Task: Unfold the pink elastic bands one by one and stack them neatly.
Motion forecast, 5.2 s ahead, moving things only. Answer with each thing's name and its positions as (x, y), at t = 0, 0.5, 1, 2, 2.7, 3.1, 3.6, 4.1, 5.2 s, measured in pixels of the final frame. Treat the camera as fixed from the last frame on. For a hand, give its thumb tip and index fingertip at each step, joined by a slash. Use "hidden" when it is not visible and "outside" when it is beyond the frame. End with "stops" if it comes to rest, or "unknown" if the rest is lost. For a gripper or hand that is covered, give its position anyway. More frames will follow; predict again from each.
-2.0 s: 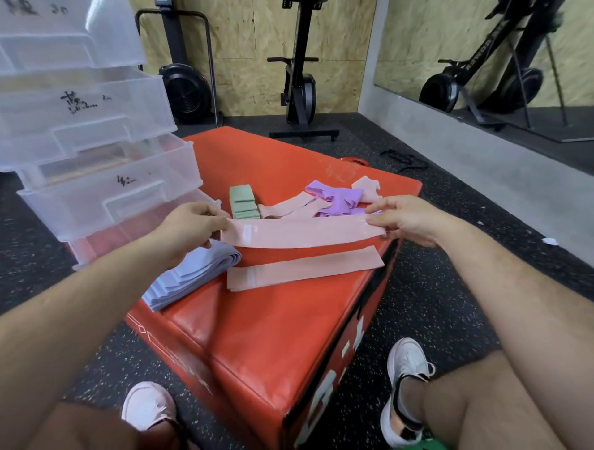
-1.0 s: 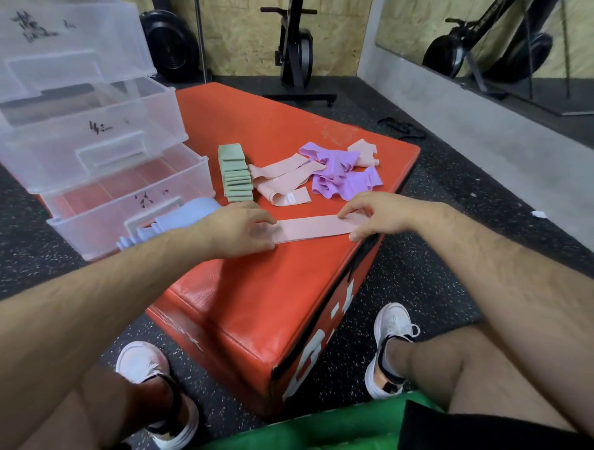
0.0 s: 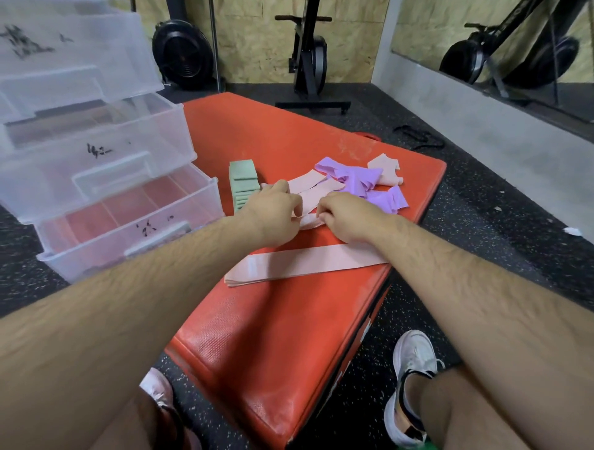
pink elastic band: (312, 199) (299, 189) (259, 199) (313, 256) (328, 264) (331, 261) (304, 262) stops
pink elastic band: (303, 181) (303, 181) (303, 181) (303, 181) (303, 181) (303, 181) (303, 181) (296, 183) (284, 205)
left hand: (299, 217)/(299, 214) (311, 193)/(302, 184) (251, 179)/(268, 176) (229, 232)/(242, 234) (300, 281)/(295, 254) (308, 272)/(298, 252) (292, 229)/(286, 206) (297, 223)/(294, 201) (268, 205)/(278, 201)
right hand: (327, 215)/(324, 221) (304, 187)/(300, 196) (273, 200)/(274, 197) (385, 233)/(385, 229) (373, 272)/(354, 244) (353, 257)/(345, 240) (302, 215)/(304, 208) (306, 207)/(310, 215) (293, 207)/(273, 187)

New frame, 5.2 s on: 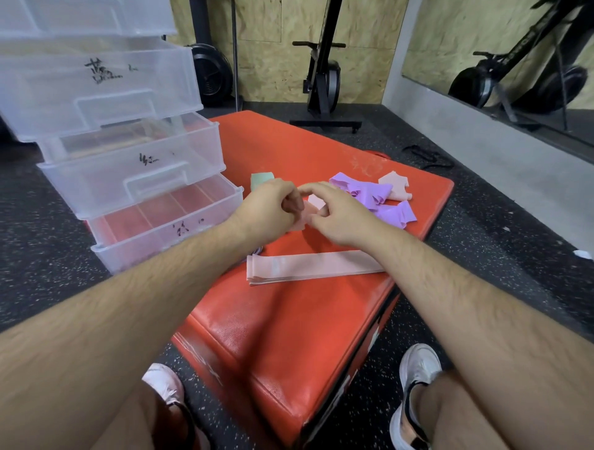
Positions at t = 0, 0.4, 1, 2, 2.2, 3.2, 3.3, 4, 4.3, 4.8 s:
pink elastic band: (306, 212) (299, 207) (332, 230) (351, 259) (365, 261) (328, 268) stops
pink elastic band: (394, 186) (394, 186) (394, 186) (394, 186) (394, 186) (394, 186) (394, 186) (424, 166) (398, 146) (336, 217)
left hand: (290, 213)/(299, 209) (279, 197)/(287, 190) (266, 226)/(268, 219) (330, 268)/(329, 254) (350, 281)/(353, 254) (388, 214)/(384, 205) (396, 204)/(388, 201) (428, 146)/(422, 159) (408, 95)/(420, 104) (316, 161)/(324, 167)
right hand: (312, 215)/(295, 196) (321, 219)/(321, 218) (385, 223)/(391, 222) (411, 242)/(407, 239) (409, 260)/(409, 262) (416, 206)/(410, 197) (421, 206)/(415, 195) (429, 193)/(430, 173) (427, 134)/(417, 133) (349, 166)/(340, 158)

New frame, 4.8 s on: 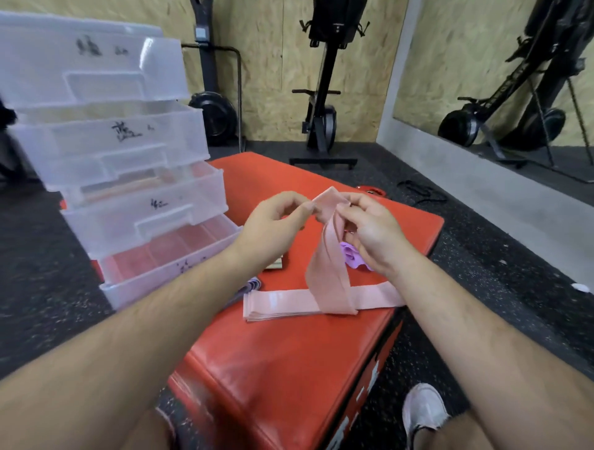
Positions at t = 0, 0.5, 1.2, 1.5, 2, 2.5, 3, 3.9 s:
pink elastic band: (329, 255) (320, 282) (310, 273) (330, 258) (334, 282) (329, 298) (348, 297) hidden
stack of pink elastic bands: (306, 303) (306, 303) (306, 303) (306, 303) (306, 303) (306, 303) (306, 303) (387, 305)
left hand: (309, 206)/(317, 211) (315, 217)/(315, 213) (296, 220)/(298, 209) (274, 227)/(269, 220) (257, 267)/(270, 267) (259, 290)/(264, 296) (335, 319)/(330, 291) (344, 312)/(348, 296)
right hand: (340, 209)/(331, 202) (325, 211)/(305, 227) (301, 252)/(303, 240) (348, 274)/(357, 271) (395, 284)/(400, 280) (380, 291)/(383, 285) (398, 315)/(381, 283) (425, 283)/(430, 279)

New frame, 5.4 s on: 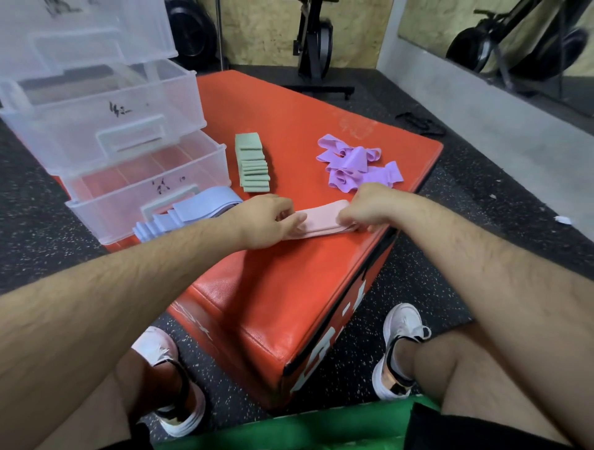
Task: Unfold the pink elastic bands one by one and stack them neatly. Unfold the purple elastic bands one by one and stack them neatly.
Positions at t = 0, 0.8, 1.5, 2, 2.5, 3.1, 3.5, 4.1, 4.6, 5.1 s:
stack of pink elastic bands: (320, 220) (302, 152) (288, 149) (290, 143) (291, 157) stops
purple elastic band: (374, 177) (374, 177) (374, 177) (374, 177) (374, 177) (369, 177) (365, 175) (322, 169) (301, 174) (287, 171)
left hand: (301, 213)/(285, 222) (305, 137)/(300, 141) (270, 125)/(274, 113) (279, 170)/(283, 177) (310, 175)/(317, 165) (344, 196)/(352, 183) (356, 163)/(356, 159) (298, 112)/(277, 115) (297, 121)/(296, 106) (304, 107)/(287, 113)
right hand: (342, 221)/(352, 222) (311, 166)/(313, 159) (292, 155)/(291, 153) (298, 167)/(291, 165) (337, 167)/(326, 165) (368, 192)/(360, 189) (359, 163)/(354, 160) (320, 140)/(323, 135) (315, 128)/(308, 121) (303, 131)/(298, 126)

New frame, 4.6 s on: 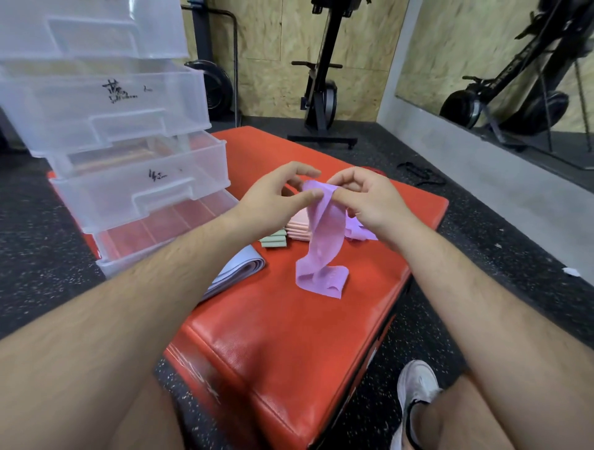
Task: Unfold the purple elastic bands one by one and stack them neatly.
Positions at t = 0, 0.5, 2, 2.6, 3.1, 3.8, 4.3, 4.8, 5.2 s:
purple elastic band: (325, 239) (313, 238) (345, 257) (346, 269) stops
purple elastic band: (367, 219) (367, 219) (367, 219) (367, 219) (367, 219) (358, 210) (344, 203) (339, 216) (334, 225)
left hand: (321, 190)/(320, 177) (329, 179)/(311, 183) (259, 224)/(274, 222) (270, 255)/(279, 259) (283, 248)/(285, 251) (349, 202)/(339, 191) (346, 193)/(338, 189) (345, 185)/(338, 181) (343, 178)/(339, 177)
right hand: (336, 195)/(330, 190) (325, 199)/(320, 193) (396, 260)/(394, 256) (393, 265)/(394, 262) (375, 248)/(372, 250) (368, 180)/(360, 176) (375, 160)/(372, 146) (357, 180)/(359, 166) (347, 198)/(348, 169)

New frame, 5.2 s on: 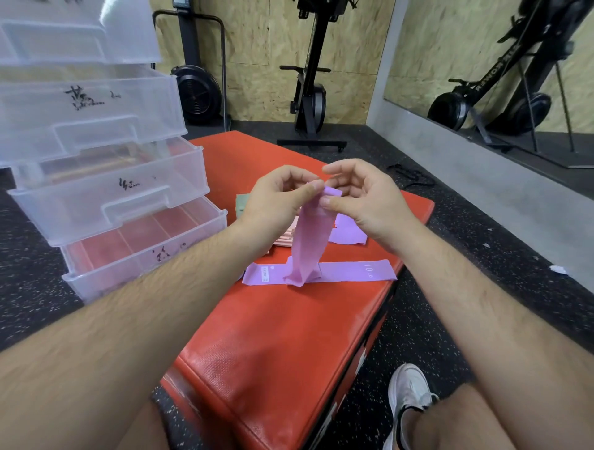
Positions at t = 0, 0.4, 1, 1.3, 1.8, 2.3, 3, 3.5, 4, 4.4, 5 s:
purple elastic band: (313, 232) (311, 230) (304, 228) (326, 231) (325, 270) (326, 275) (322, 272) stops
purple elastic band: (347, 232) (347, 232) (347, 232) (347, 232) (347, 232) (347, 232) (347, 232) (336, 205) (346, 212) (335, 235) (340, 231)
left hand: (320, 184)/(316, 183) (317, 186)/(312, 182) (287, 173)/(283, 182) (246, 181)/(244, 191) (259, 247)/(259, 243) (260, 263)/(259, 254) (304, 243)/(305, 244) (313, 227)/(315, 199) (330, 178)/(328, 180) (306, 187)/(305, 191) (292, 183)/(287, 194)
right hand: (325, 204)/(325, 174) (325, 189)/(321, 190) (298, 237)/(303, 231) (343, 246)/(355, 243) (385, 262)/(385, 252) (381, 268)/(383, 261) (358, 250)/(347, 246) (352, 214)/(347, 204) (362, 203)/(358, 180) (318, 218)/(324, 208) (341, 229)/(353, 240)

